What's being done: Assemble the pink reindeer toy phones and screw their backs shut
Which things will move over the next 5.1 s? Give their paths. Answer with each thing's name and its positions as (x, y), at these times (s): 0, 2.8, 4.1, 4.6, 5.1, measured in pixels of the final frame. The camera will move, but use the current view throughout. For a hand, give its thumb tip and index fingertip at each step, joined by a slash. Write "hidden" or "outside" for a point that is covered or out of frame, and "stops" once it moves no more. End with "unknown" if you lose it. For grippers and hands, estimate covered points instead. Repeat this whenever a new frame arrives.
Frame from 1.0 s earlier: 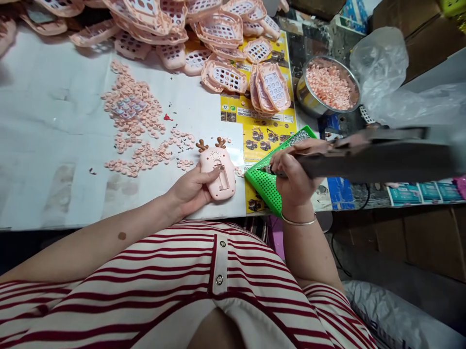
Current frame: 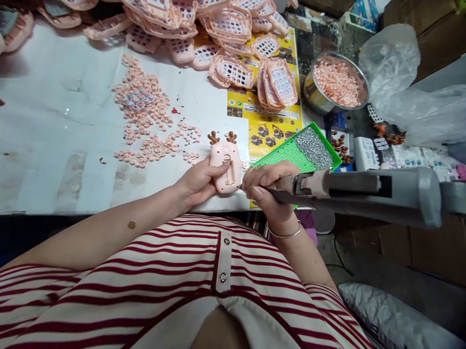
pink reindeer toy phone: (226, 167) (200, 188) hidden hidden hidden
pink antlered phone back shell with circuit board: hidden hidden hidden (171, 148) (176, 172)
left hand: (233, 164)/(233, 153) (193, 201)/(214, 173) unknown

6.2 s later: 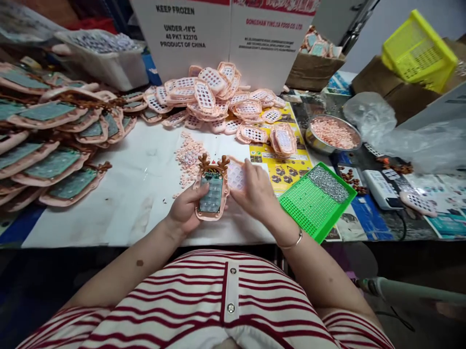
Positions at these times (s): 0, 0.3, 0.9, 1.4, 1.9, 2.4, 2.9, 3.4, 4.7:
pink antlered phone back shell with circuit board: (211, 193) (202, 209) (212, 196) (225, 197) (228, 199) (227, 225) (227, 214) (234, 211) (232, 196)
pink phone front shell with keypad: (236, 176) (235, 208) (239, 209) (238, 203) (239, 205) (230, 234) (236, 213) (235, 210) (235, 203)
left hand: (212, 184)/(218, 180) (205, 200)/(214, 197) (205, 177)/(217, 175) (233, 194)/(227, 173) (235, 197)/(233, 178) (225, 208)/(233, 197) (238, 216)/(235, 200) (243, 215)/(240, 205) (234, 206)/(235, 197)
right hand: (235, 182)/(245, 154) (246, 191)/(225, 195) (236, 213)/(232, 188) (223, 217)/(231, 181) (223, 219)/(230, 183) (239, 235)/(224, 225) (235, 222)/(227, 211) (234, 220)/(234, 208) (238, 202)/(247, 187)

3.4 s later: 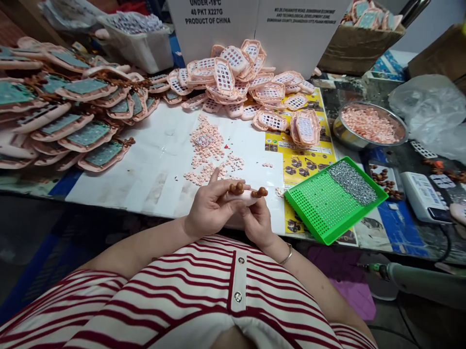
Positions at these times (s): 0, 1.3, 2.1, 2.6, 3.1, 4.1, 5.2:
grey electric screwdriver: (426, 283) (426, 283) (426, 283) (426, 283) outside (403, 175) (392, 196)
pink antlered phone back shell with circuit board: (240, 196) (240, 180) (229, 191) (233, 184) (259, 208) (265, 210) (266, 212)
pink phone front shell with keypad: (240, 192) (239, 185) (224, 195) (227, 192) hidden hidden hidden
left hand: (248, 200)/(247, 189) (241, 191)/(244, 183) (233, 198)/(242, 179) (227, 168)/(239, 163) (268, 205)/(268, 197) (276, 208)/(275, 204) (278, 210)/(276, 201)
right hand: (240, 204)/(241, 194) (245, 186)/(256, 172) (224, 205)/(232, 186) (231, 207)/(236, 203) outside (327, 174)/(317, 164) (315, 196)/(315, 181)

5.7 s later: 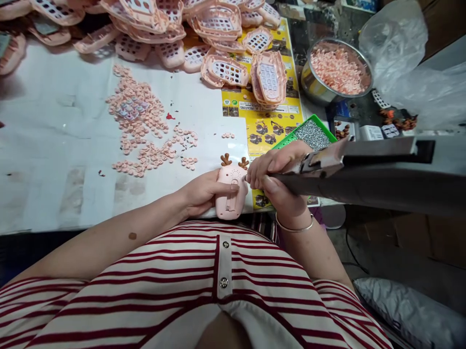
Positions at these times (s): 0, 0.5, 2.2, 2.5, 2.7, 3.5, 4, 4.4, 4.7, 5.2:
grey electric screwdriver: hidden hidden (360, 156) (389, 200) (403, 159) (401, 171) (382, 208) (385, 226) (387, 239) (395, 152)
pink antlered phone back shell with circuit board: (231, 191) (232, 190) (230, 196) (229, 190) (224, 185) (225, 172) stops
left hand: (243, 190)/(244, 176) (245, 185)/(245, 174) (247, 186)/(246, 180) (242, 184)/(243, 173) (232, 174)/(235, 165) (227, 163)/(230, 156) (228, 161)/(228, 153) stops

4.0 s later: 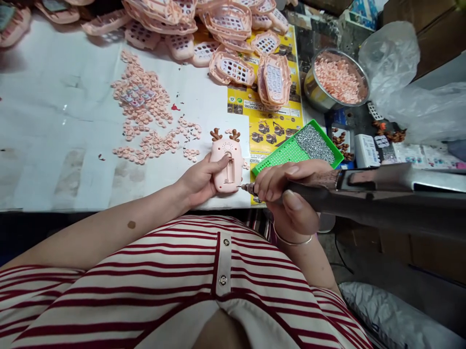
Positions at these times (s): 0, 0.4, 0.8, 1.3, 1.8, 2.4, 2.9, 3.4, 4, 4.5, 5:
grey electric screwdriver: (375, 197) (375, 212) (376, 225) (386, 154) (385, 181) (370, 192) (356, 201) outside stops
pink antlered phone back shell with circuit board: (226, 165) (228, 165) (227, 166) (227, 166) (227, 164) (227, 162) (229, 163) (197, 203) (20, 278) hidden hidden
left hand: (231, 155)/(230, 148) (236, 156)/(233, 148) (234, 156)/(231, 147) (233, 157)/(231, 147) (231, 154)/(229, 144) (232, 152)/(227, 144) (233, 154)/(228, 145) (193, 218)/(224, 179) outside/(29, 203) outside outside

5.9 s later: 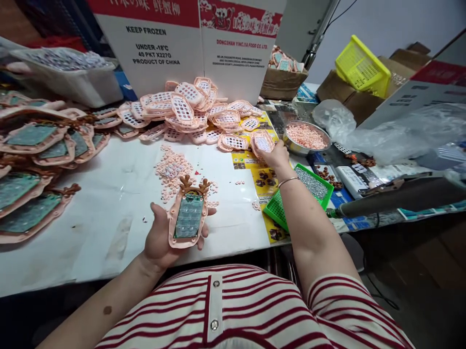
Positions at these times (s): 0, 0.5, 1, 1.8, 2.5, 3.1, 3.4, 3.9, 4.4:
pink antlered phone back shell with circuit board: (188, 217) (178, 218) (173, 221) (208, 219) (227, 237) (226, 238) (227, 243) (229, 227) (226, 213)
pink phone front shell with keypad: (263, 144) (262, 140) (208, 206) (213, 215) (210, 235) (213, 225) (214, 230) (225, 218) (229, 216)
left hand: (158, 203)/(200, 189) (167, 208)/(195, 193) (159, 201)/(182, 187) (216, 210)/(206, 198) (211, 221)/(218, 204) (215, 225)/(205, 211) (222, 233)/(214, 217) (229, 223)/(226, 209) (228, 224)/(225, 203)
right hand: (255, 148)/(277, 141) (258, 146)/(272, 139) (220, 213)/(214, 200) (205, 228)/(205, 201) (215, 246)/(203, 218) (221, 232)/(212, 213) (223, 234)/(210, 224) (222, 229)/(220, 216) (232, 212)/(228, 201)

